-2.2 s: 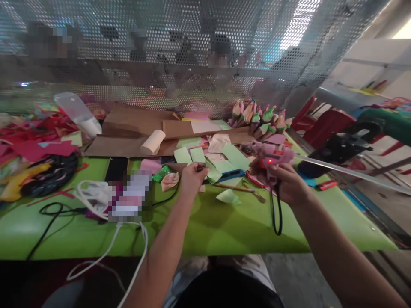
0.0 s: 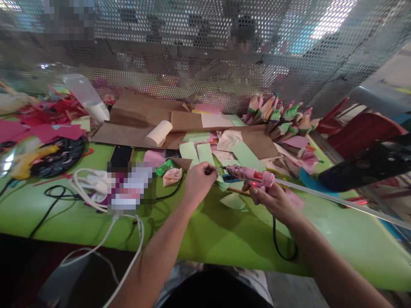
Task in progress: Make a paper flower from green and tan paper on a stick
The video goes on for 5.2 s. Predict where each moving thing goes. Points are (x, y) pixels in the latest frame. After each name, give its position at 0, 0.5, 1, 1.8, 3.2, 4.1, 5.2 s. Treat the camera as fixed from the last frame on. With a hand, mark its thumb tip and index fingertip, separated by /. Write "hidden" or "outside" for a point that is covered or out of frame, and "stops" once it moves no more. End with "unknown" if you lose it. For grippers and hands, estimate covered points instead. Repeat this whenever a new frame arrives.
left hand: (215, 173)/(216, 175) (214, 174)/(217, 175) (215, 174)/(217, 175) (214, 171)/(216, 173) (212, 168)/(212, 171) (213, 169)/(213, 172) (211, 166)/(211, 170)

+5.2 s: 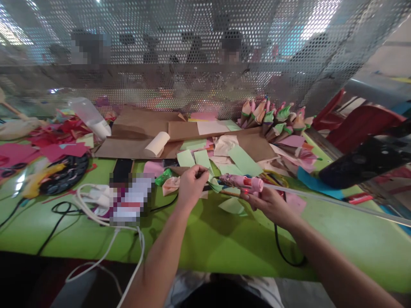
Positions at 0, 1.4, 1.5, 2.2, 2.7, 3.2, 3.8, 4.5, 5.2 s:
green folded paper strip: (214, 182) (213, 182) (213, 182) (213, 181) (209, 180) (208, 178) (205, 176) stops
left hand: (208, 173)/(208, 176) (208, 172)/(208, 175) (208, 172)/(208, 175) (208, 173)/(208, 174) (206, 170)/(205, 172) (205, 169)/(204, 170) stops

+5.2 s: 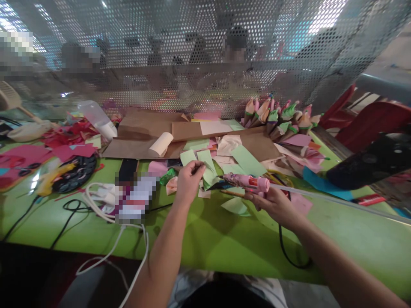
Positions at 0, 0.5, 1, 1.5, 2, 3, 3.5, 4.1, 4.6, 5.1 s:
pink hot glue gun: (250, 182) (251, 182) (252, 182) (252, 182) (253, 182) (250, 181) (347, 187) (358, 215) (360, 218) (360, 218)
green folded paper strip: (208, 175) (207, 175) (209, 175) (207, 174) (207, 173) (215, 180) (211, 171) (215, 172) (217, 173) (219, 176)
light green folded paper leaf: (235, 206) (235, 206) (235, 206) (235, 206) (235, 206) (235, 206) (235, 206) (235, 206) (235, 205) (244, 191)
right hand: (243, 195)/(252, 204) (244, 195)/(251, 203) (243, 194)/(250, 202) (244, 195)/(253, 204) (244, 194)/(251, 203) (244, 193)/(254, 203) (338, 193)/(324, 204) (352, 212)/(378, 238) (241, 199)/(234, 193) (246, 185)/(252, 186)

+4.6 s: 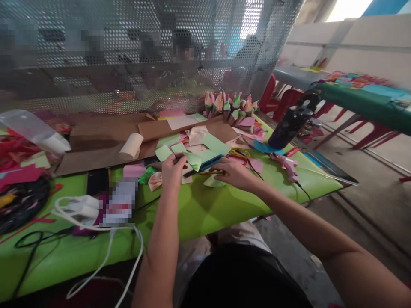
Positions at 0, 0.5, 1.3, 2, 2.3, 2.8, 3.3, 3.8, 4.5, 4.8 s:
green folded paper strip: (193, 160) (195, 162) (200, 162) stops
light green folded paper leaf: (213, 181) (216, 165) (206, 163) (208, 162) stops
left hand: (188, 157)/(185, 157) (188, 157)/(185, 159) (193, 159)/(190, 159) (197, 159)/(193, 159) (202, 159)/(194, 158) (200, 157)/(193, 159) (199, 156)/(192, 159) (200, 157)/(193, 160) (202, 157)/(194, 160) (198, 156)/(193, 158)
right hand: (217, 177)/(211, 174) (218, 162)/(222, 163) (204, 158)/(210, 161) (206, 156)/(211, 160) (206, 156)/(211, 160) (204, 158)/(210, 161) (204, 157)/(210, 155) (205, 156)/(207, 159) stops

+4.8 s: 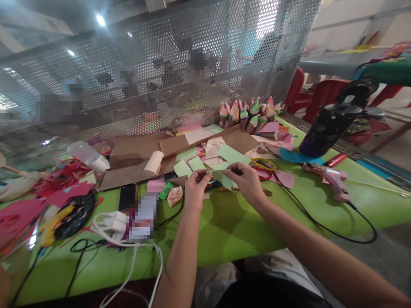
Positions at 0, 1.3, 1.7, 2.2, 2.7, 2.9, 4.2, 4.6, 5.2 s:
left hand: (214, 172)/(209, 172) (212, 171)/(211, 172) (218, 175)/(215, 170) (227, 182)/(221, 177) (219, 175)/(214, 175) (218, 176)/(214, 175) (218, 176)/(215, 177) stops
right hand: (222, 170)/(226, 174) (224, 172)/(228, 176) (226, 169)/(230, 174) (224, 172)/(228, 176) (221, 176)/(225, 176) (223, 176)/(226, 177) (219, 180)/(226, 185) (220, 180)/(223, 181) (225, 175)/(226, 177)

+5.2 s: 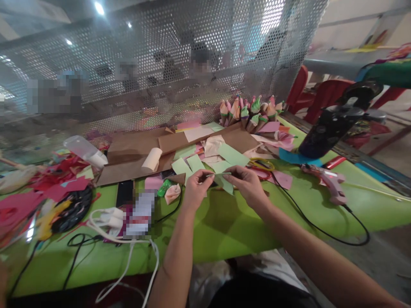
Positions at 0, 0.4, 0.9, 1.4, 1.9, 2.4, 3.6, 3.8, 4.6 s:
left hand: (216, 177)/(214, 177) (217, 179)/(216, 178) (217, 179)/(217, 178) (218, 181)/(216, 178) (215, 179)/(215, 179) (218, 179)/(217, 177) (213, 174)/(212, 169) (217, 174)/(217, 176) (224, 179)/(223, 179)
right hand: (222, 175)/(224, 176) (223, 176)/(225, 178) (222, 178)/(225, 179) (224, 176)/(226, 179) (224, 177)/(226, 178) (224, 177)/(226, 179) (225, 187)/(216, 174) (217, 178)/(226, 177) (226, 171)/(234, 174)

